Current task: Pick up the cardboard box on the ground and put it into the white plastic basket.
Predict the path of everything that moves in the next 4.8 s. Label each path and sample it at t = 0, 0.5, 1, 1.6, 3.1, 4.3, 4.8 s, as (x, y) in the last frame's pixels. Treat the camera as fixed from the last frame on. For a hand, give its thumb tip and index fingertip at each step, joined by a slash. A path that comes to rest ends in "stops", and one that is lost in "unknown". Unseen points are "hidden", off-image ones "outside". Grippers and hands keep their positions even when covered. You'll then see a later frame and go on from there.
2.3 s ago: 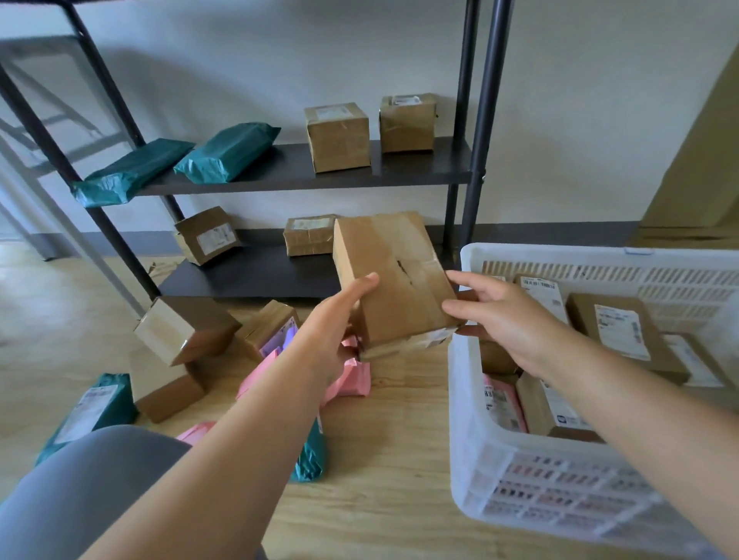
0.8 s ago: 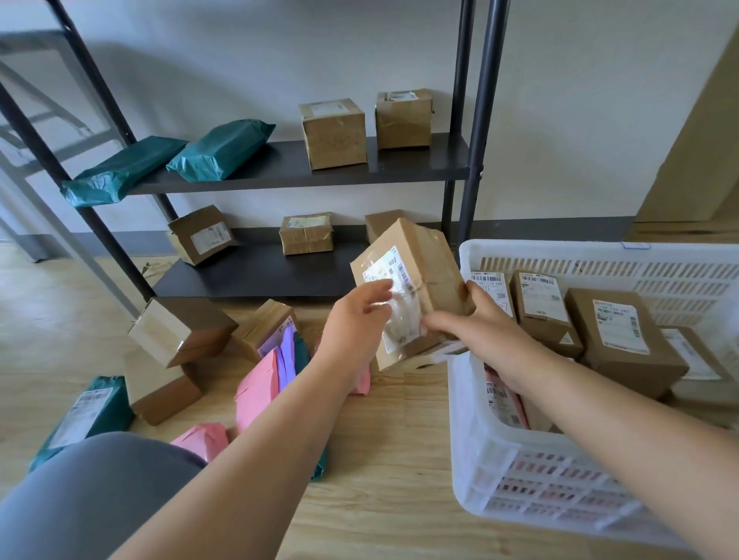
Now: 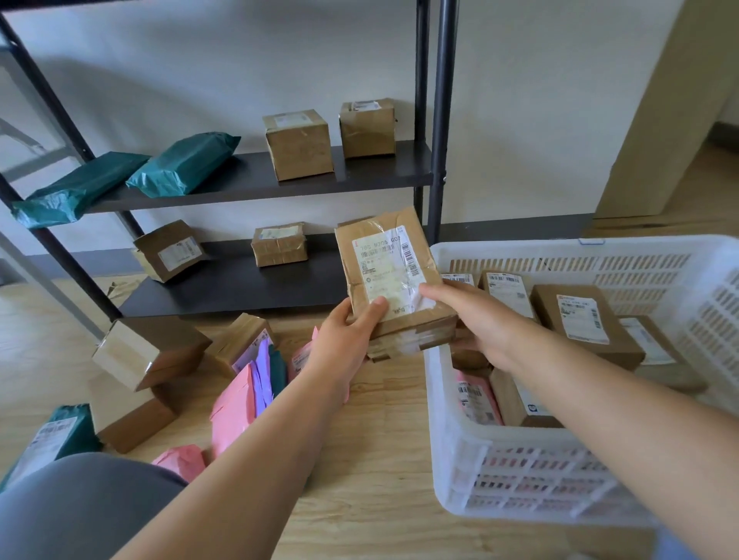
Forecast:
taped cardboard box with yellowish label: (395, 281) (473, 248) (613, 240) (734, 301) (654, 324) stops
left hand: (386, 296)/(370, 298) (462, 264)/(431, 266) (595, 250)/(557, 254) (623, 331)/(619, 311) (532, 323)/(537, 287) (95, 338)/(86, 319) (95, 341)/(85, 327)
right hand: (415, 287)/(410, 290) (490, 273)/(485, 268) (630, 246)/(621, 260) outside (564, 276)/(564, 268) (180, 331)/(185, 324) (155, 343)/(174, 341)

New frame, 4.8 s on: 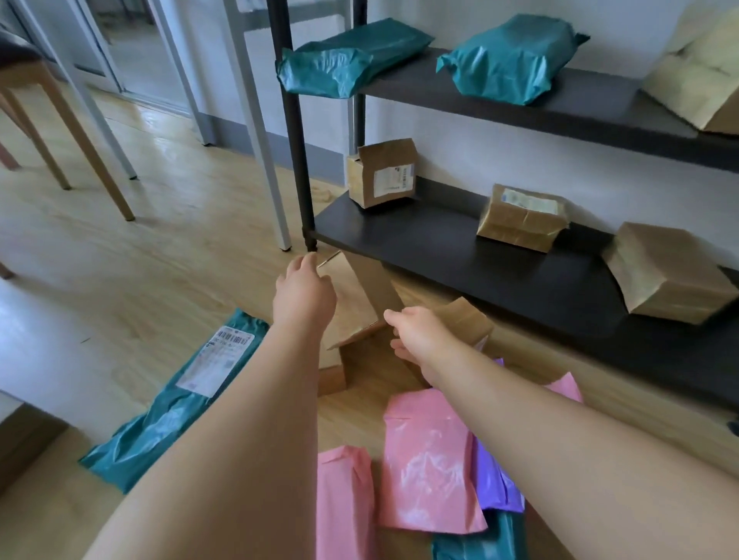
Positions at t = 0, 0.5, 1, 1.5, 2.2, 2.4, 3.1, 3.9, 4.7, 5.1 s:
large cardboard box with yellow-marked white label: (353, 297) (363, 303) (409, 268) (617, 309) outside outside outside outside outside outside
left hand: (319, 274)/(311, 248) (347, 262)/(333, 253) (416, 216)/(383, 208) (706, 342)/(642, 317) outside outside outside outside unknown
right hand: (387, 313)/(398, 314) (387, 311)/(383, 326) (466, 283)/(452, 289) outside unknown

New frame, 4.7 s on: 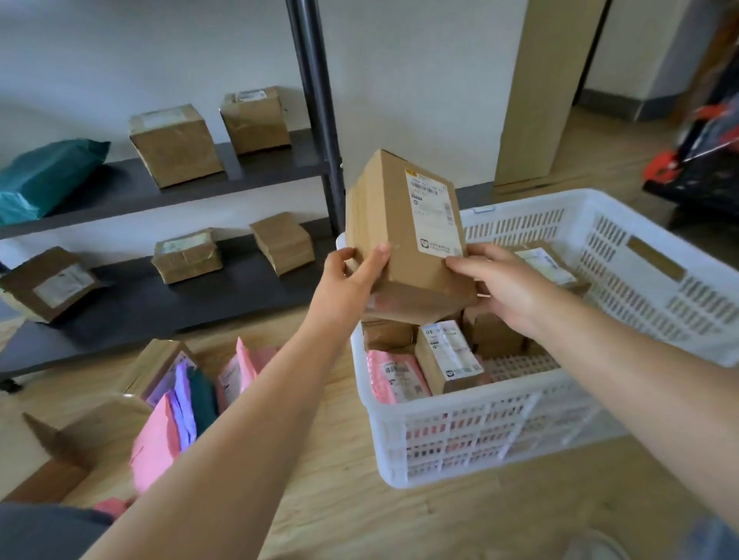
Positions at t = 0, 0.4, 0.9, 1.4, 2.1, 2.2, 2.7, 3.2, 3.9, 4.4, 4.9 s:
large cardboard box with yellow-marked white label: (410, 239) (478, 248) (500, 260) (521, 256) (522, 272) (526, 272) (563, 302) (585, 328) (553, 380) (553, 379) (538, 367)
left hand: (389, 241)/(363, 248) (471, 255)/(457, 267) (498, 268)/(483, 277) (509, 281)/(484, 272) (487, 242)/(448, 236) (487, 247)/(457, 246) (514, 301)/(503, 326) (558, 361)/(551, 380) (522, 403)/(516, 408) (524, 391)/(516, 402) (509, 332)/(503, 334)
right hand: (446, 261)/(448, 249) (508, 254)/(509, 247) (529, 261)/(543, 254) (542, 251)/(540, 258) (565, 280)/(554, 255) (567, 273)/(561, 260) (597, 270)/(609, 265) (604, 295)/(601, 278) (580, 358)/(585, 349) (586, 363)/(580, 350) (524, 310)/(512, 301)

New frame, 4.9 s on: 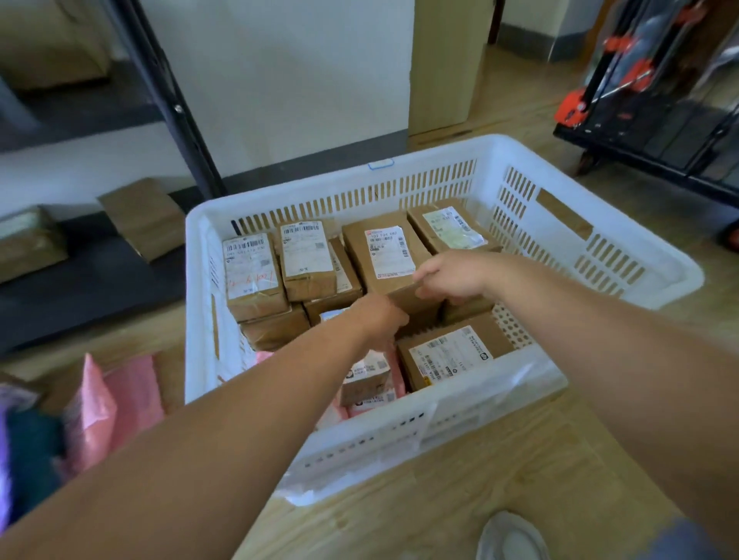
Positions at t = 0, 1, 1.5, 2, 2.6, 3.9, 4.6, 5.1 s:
small flat cardboard box with white label: (16, 395) (16, 395) (16, 395) (10, 406) (6, 387) (145, 236) (332, 269) (300, 339)
left hand: (402, 321)/(399, 320) outside outside outside outside outside (301, 323)/(285, 313) (275, 388)/(264, 379)
right hand: (417, 292)/(407, 279) (24, 436)/(21, 412) outside outside outside (138, 247)/(121, 165) (354, 270)/(349, 235) (315, 341)/(314, 340)

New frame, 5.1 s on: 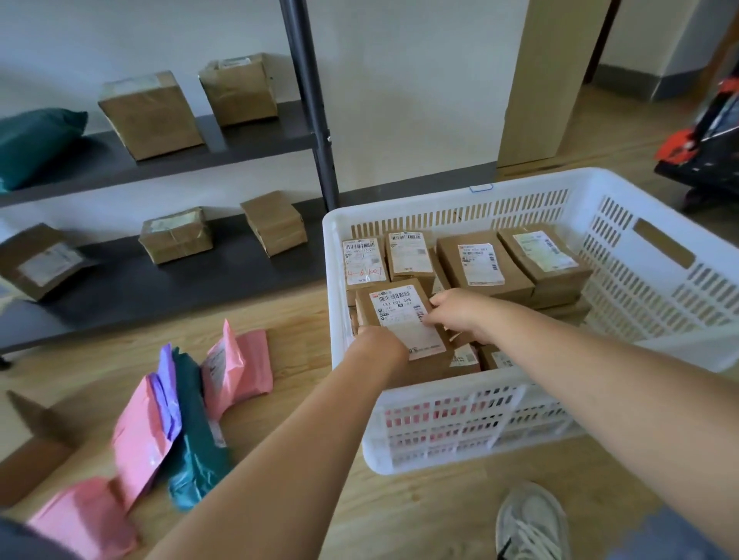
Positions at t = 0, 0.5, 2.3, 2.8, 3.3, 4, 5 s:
small flat cardboard box with white label: (403, 326) (390, 326) (401, 339) (382, 349) stops
medium cardboard box with red-marked white label: (29, 445) (29, 445) (29, 445) (29, 445) (29, 445) (29, 445) (69, 386)
left hand: (395, 350)/(382, 345) (392, 364)/(348, 321) (394, 355)/(388, 320) (240, 342)/(241, 291) (65, 410)/(64, 391) outside (4, 445)/(3, 438)
right hand: (427, 321)/(423, 322) (421, 334)/(412, 333) (443, 340)/(420, 317) (347, 278)/(337, 267) (159, 357)/(141, 359) (37, 453)/(44, 438) (78, 397)/(78, 383)

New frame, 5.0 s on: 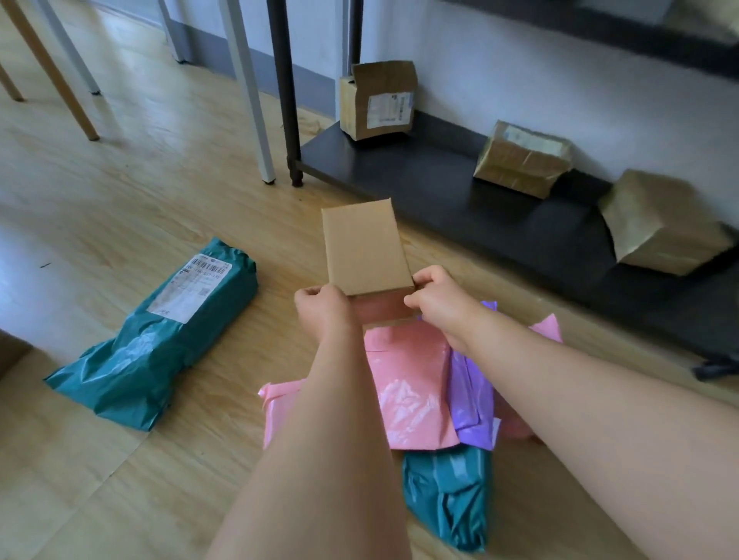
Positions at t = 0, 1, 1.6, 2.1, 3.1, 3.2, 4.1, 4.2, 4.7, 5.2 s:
medium cardboard box with red-marked white label: (367, 259) outside outside outside outside outside outside outside outside outside
left hand: (325, 299)/(326, 289) outside outside outside unknown
right hand: (405, 302)/(407, 281) outside unknown

